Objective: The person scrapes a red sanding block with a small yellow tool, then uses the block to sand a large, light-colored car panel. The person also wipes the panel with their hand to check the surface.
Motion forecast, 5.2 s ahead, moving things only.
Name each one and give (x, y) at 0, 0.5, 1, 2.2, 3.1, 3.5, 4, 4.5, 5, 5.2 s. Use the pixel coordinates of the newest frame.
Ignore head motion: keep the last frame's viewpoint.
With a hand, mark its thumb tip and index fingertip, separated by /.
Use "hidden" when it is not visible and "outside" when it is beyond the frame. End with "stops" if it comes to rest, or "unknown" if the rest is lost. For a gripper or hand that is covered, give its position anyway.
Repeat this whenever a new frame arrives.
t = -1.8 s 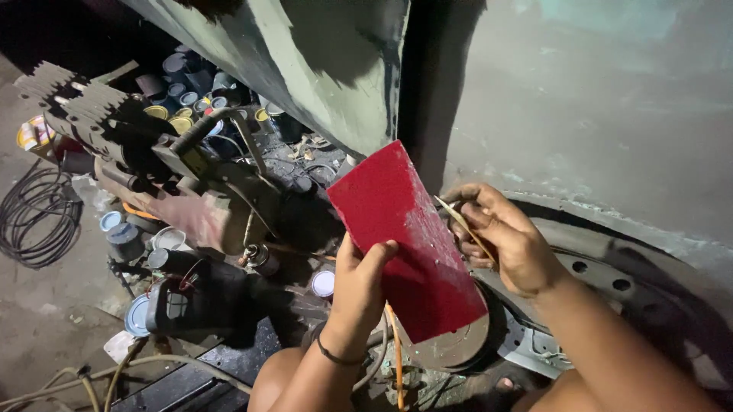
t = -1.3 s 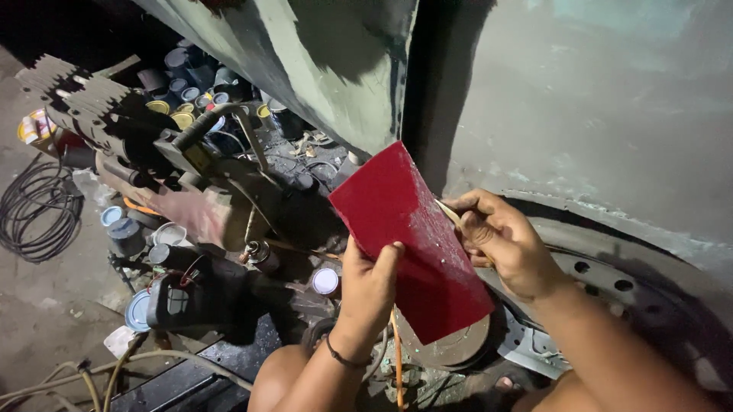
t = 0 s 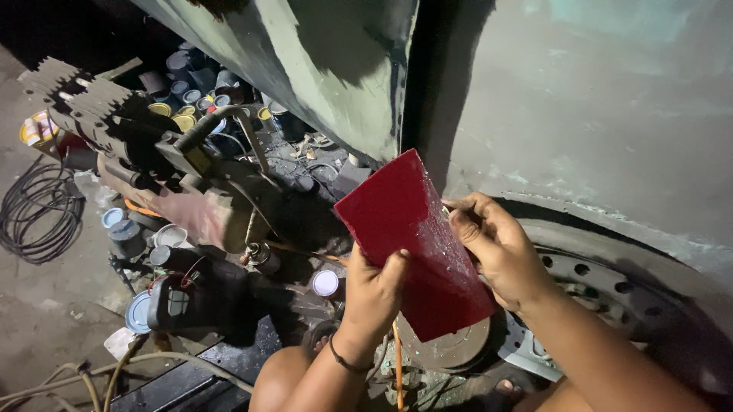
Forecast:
red rectangular sanding block: (415, 244) (405, 241) (417, 246) (406, 252) (405, 253) (407, 254) (412, 265) (415, 271) (399, 259) (397, 259)
small yellow scraper: (450, 213) (477, 218) (475, 218) (465, 202) (493, 180) (504, 175) (465, 194) (480, 182) (449, 211) (454, 211)
left hand: (403, 248)/(397, 233) (390, 245)/(382, 232) (408, 251)/(404, 235) (390, 241)/(386, 230) (387, 240)/(383, 229) (386, 243)/(383, 237) (392, 250)/(383, 246) (394, 252)/(387, 247) (369, 222)/(365, 230) (363, 215)/(365, 223)
right hand: (455, 210)/(448, 209) (476, 195)/(466, 200) (448, 231)/(477, 194) (453, 253)/(443, 235) (435, 240)/(454, 176) (444, 224)/(467, 168) (429, 254)/(438, 184) (450, 235)/(451, 174) (445, 260)/(417, 229) (442, 261)/(434, 260)

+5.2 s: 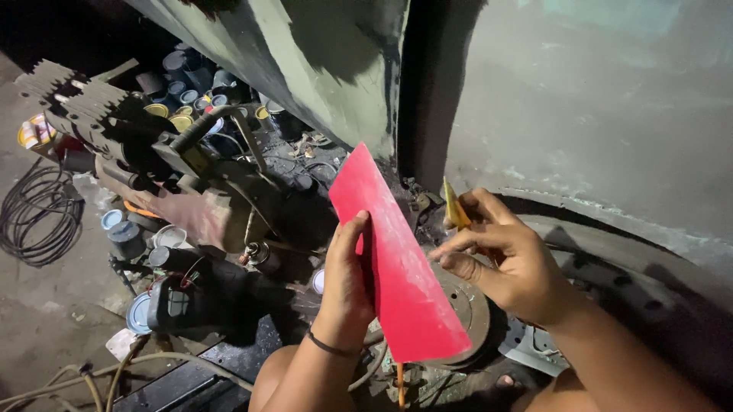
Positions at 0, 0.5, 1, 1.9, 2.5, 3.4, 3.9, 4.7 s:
red rectangular sanding block: (397, 259) (401, 249) (400, 245) (400, 247) (400, 247) (425, 264) (462, 284) (460, 298)
small yellow scraper: (455, 209) (466, 188) (468, 186) (476, 212) (481, 213) (480, 225) (481, 271) (510, 294)
left hand: (363, 215)/(366, 223) (375, 222)/(361, 204) (374, 219)/(358, 202) (381, 218)/(356, 200) (382, 218)/(351, 199) (412, 234)/(347, 181) (476, 254)/(468, 248) (450, 272)/(453, 274)
right hand: (443, 261)/(435, 260) (449, 230)/(446, 238) (482, 221)/(465, 204) (463, 199)/(477, 215) (462, 207)/(482, 216) (492, 243)/(488, 209) (496, 289)/(490, 267) (520, 312)/(519, 303)

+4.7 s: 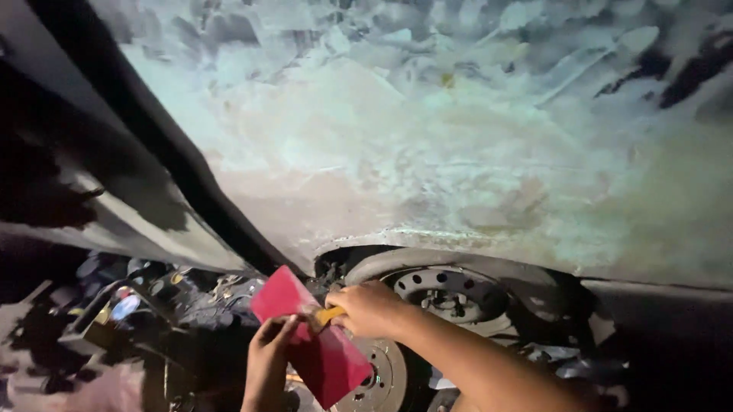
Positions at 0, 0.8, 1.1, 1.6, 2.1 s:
red rectangular sanding block: (312, 338) (334, 336) (333, 332) (206, 355) (166, 361)
small yellow scraper: (326, 315) (328, 324) (311, 332) (180, 375) (145, 385)
left hand: (295, 322)/(301, 323) (320, 334)/(328, 324) (310, 331)/(322, 319) (169, 367)/(209, 366) (127, 379)/(144, 364)
right hand: (336, 324)/(337, 319) (345, 337)/(340, 318) (338, 335)/(335, 318) unknown

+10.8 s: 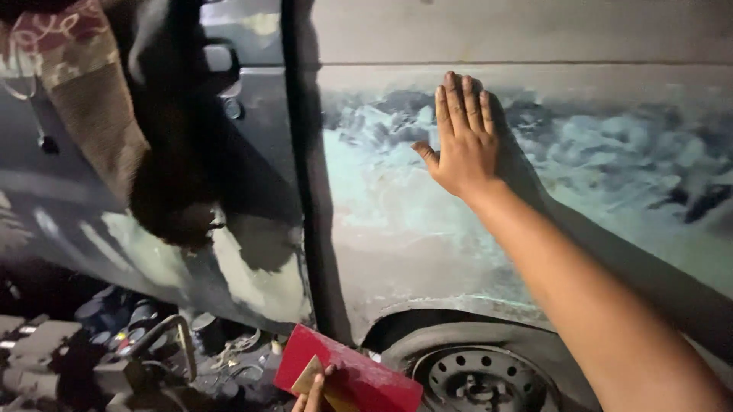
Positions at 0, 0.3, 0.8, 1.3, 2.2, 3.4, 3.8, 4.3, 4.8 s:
red rectangular sanding block: (348, 375) (347, 384) (346, 385) (346, 386) (349, 384) (345, 379) (343, 381) (337, 384) (334, 383)
small yellow scraper: (324, 387) (325, 393) (321, 392) (320, 393) (324, 390) (320, 388) (318, 391) (312, 393) (308, 393)
left hand: (329, 385)/(317, 380) (320, 379)/(325, 377) (317, 379)/(325, 379) (316, 378)/(323, 377) (319, 377)/(327, 374) (315, 373)/(324, 376) (315, 377)/(317, 391) (307, 379)/(312, 392) (306, 376)/(314, 380)
right hand: (409, 143)/(439, 88) (364, 162)/(381, 109) (341, 215)/(338, 167) (343, 225)/(336, 174) (340, 203)/(336, 155) (337, 204)/(338, 156) (328, 191)/(330, 146) (325, 187)/(324, 140) (330, 191)/(327, 146)

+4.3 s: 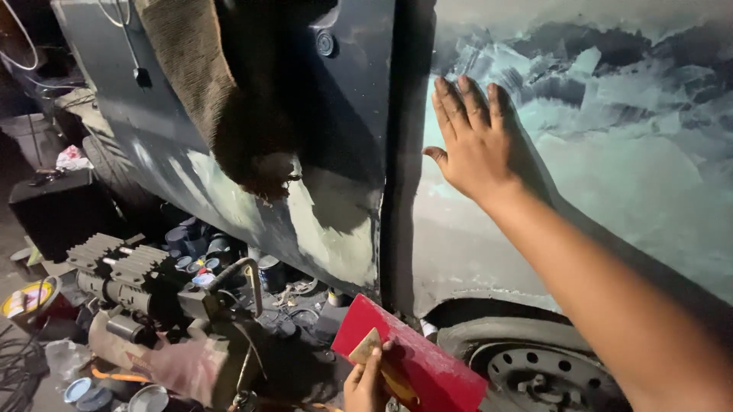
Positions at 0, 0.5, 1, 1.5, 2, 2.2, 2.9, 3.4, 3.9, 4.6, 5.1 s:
red rectangular sanding block: (408, 359) (406, 359) (408, 359) (408, 357) (403, 361) (404, 361) (457, 368) (435, 353) (454, 368) (506, 399) (583, 353)
small yellow scraper: (381, 363) (379, 363) (380, 363) (380, 361) (376, 361) (381, 362) (543, 347) (484, 363) (478, 351) (535, 319) (721, 398)
left hand: (378, 348)/(382, 362) (378, 347)/(384, 350) (379, 349)/(388, 351) (377, 349)/(388, 347) (376, 353)/(381, 348) (381, 357)/(383, 369) (454, 374)/(397, 335) (433, 363)/(415, 342) (445, 367)/(430, 348) (493, 396)/(480, 377) (566, 359)/(544, 343)
right hand: (424, 151)/(434, 93) (429, 155)/(436, 101) (438, 160)/(441, 105) (448, 169)/(460, 106) (454, 262)/(459, 228) (468, 337)/(475, 312) (542, 369)/(532, 344) (491, 378)/(481, 359) (483, 368)/(475, 354) (540, 337)/(547, 312) (668, 376)/outside

